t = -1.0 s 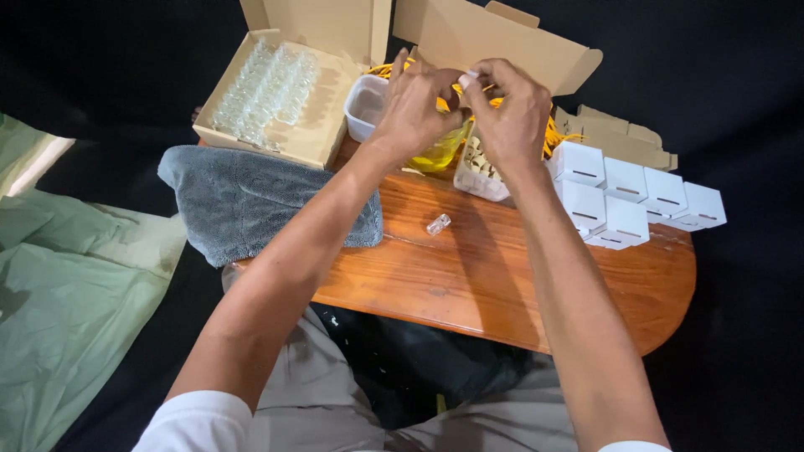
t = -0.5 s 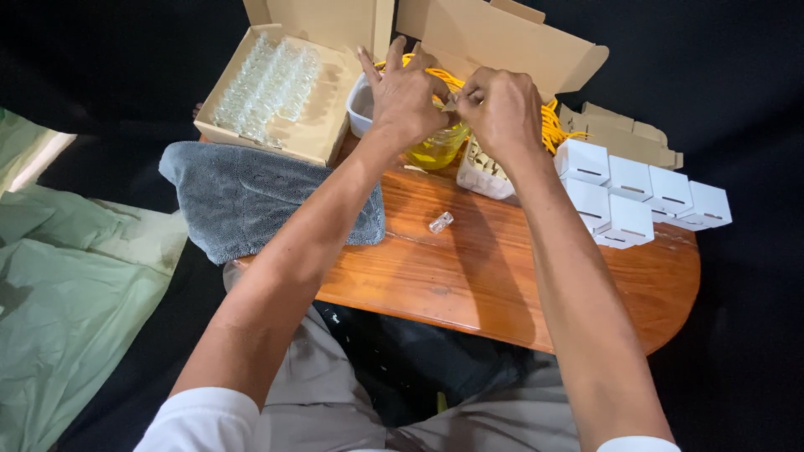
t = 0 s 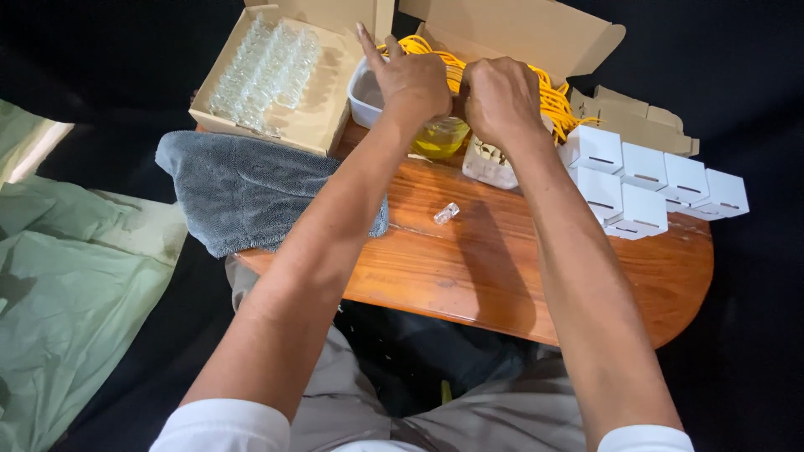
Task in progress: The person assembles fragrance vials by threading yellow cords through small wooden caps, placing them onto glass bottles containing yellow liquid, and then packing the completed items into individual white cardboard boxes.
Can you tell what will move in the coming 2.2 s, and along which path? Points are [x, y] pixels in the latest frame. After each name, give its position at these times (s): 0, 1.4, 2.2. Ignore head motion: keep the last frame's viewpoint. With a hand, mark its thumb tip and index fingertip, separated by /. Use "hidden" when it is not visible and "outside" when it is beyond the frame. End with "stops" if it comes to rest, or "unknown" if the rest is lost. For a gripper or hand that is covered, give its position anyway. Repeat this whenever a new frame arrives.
plastic syringe: [457, 102] [465, 92] [482, 66]
left hand: [432, 100]/[429, 97] [437, 95]/[429, 96] [458, 97]/[452, 97]
right hand: [481, 104]/[483, 103] [481, 78]/[491, 74] [488, 70]/[514, 27]

